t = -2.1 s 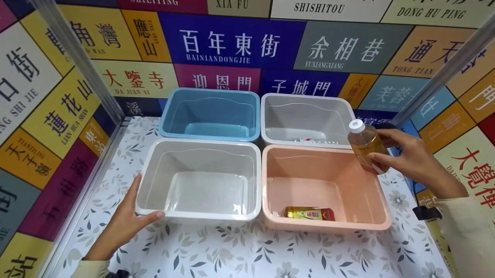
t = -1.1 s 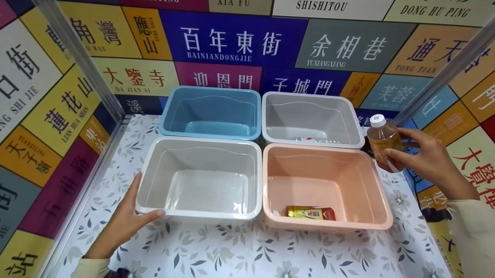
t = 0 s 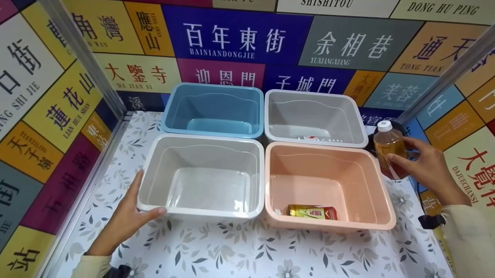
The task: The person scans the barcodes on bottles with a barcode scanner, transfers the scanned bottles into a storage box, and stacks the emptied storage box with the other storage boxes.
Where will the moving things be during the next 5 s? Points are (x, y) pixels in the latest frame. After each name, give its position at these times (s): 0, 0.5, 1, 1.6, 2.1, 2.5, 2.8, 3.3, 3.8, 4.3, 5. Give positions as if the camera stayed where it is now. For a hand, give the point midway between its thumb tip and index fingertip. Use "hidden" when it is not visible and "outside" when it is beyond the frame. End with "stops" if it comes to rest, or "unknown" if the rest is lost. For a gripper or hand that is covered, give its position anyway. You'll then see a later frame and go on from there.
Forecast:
tea bottle with white cap and gold-red label: (391, 151) (395, 153) (397, 154) (399, 156) (397, 156) (396, 155) (396, 153) (399, 149) (399, 146) (397, 144) (395, 140)
right hand: (397, 144) (401, 145) (404, 147) (406, 149) (404, 149) (403, 149) (403, 147) (406, 144) (406, 141) (407, 138) (404, 135)

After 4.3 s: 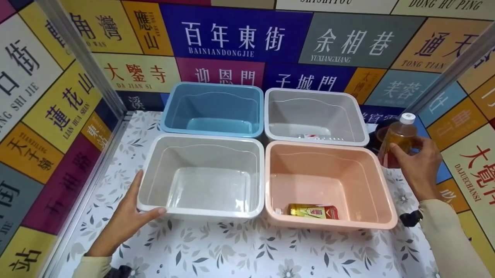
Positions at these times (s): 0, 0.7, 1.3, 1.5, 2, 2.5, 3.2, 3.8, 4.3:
tea bottle with white cap and gold-red label: (398, 142) (396, 139) (393, 137) (392, 136) (389, 132) (382, 130) (371, 127) (364, 124) (361, 120)
right hand: (408, 136) (405, 133) (400, 131) (398, 130) (394, 127) (387, 126) (376, 124) (370, 120) (366, 117)

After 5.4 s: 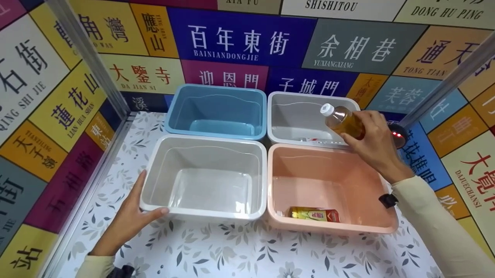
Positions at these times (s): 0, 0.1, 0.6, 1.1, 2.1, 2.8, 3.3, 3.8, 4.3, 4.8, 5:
tea bottle with white cap and gold-red label: (345, 124) (343, 123) (329, 122) (315, 122) (294, 121) (281, 117) (275, 116) (270, 114) (263, 114) (256, 115) (254, 115)
right hand: (350, 121) (348, 120) (334, 120) (321, 120) (299, 118) (288, 116) (282, 114) (277, 113) (270, 112) (263, 113) (261, 113)

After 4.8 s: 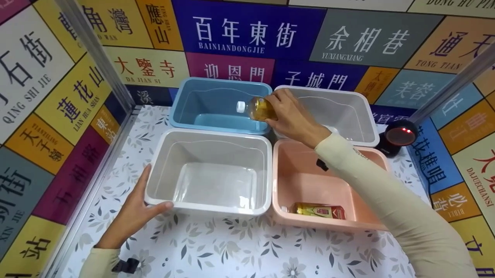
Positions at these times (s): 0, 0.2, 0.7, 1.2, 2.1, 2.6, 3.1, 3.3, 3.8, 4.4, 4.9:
tea bottle with white cap and gold-red label: (262, 110) (259, 110) (251, 112) (242, 113) (227, 116) (227, 117) (229, 118) (228, 124) stops
right hand: (269, 107) (267, 108) (258, 109) (249, 110) (234, 114) (236, 115) (238, 115) (240, 116) (243, 117) (249, 122) (257, 124)

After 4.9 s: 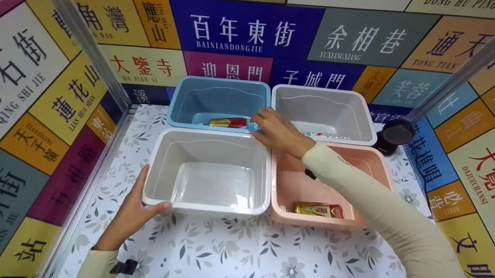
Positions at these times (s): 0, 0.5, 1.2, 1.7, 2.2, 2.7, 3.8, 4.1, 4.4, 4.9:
right hand: (255, 124) (263, 127) (279, 139) (285, 151) (291, 160) (297, 167) (304, 185) (304, 195) (305, 202) (308, 207)

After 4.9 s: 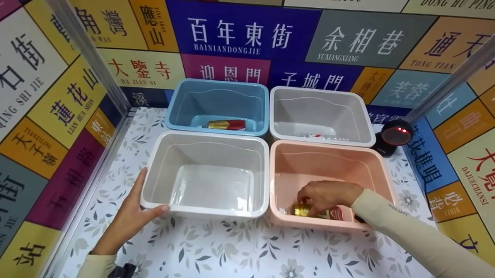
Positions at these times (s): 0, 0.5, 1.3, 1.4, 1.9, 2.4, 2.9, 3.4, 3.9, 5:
tea bottle with white cap and gold-red label: (313, 212) (313, 211) (314, 204) (315, 202) (319, 194) (322, 191) (324, 184) (328, 177) (335, 169) (373, 152)
right hand: (307, 209) (311, 212) (314, 200) (315, 198) (317, 192) (318, 187) (317, 178) (319, 170) (332, 163) (371, 143)

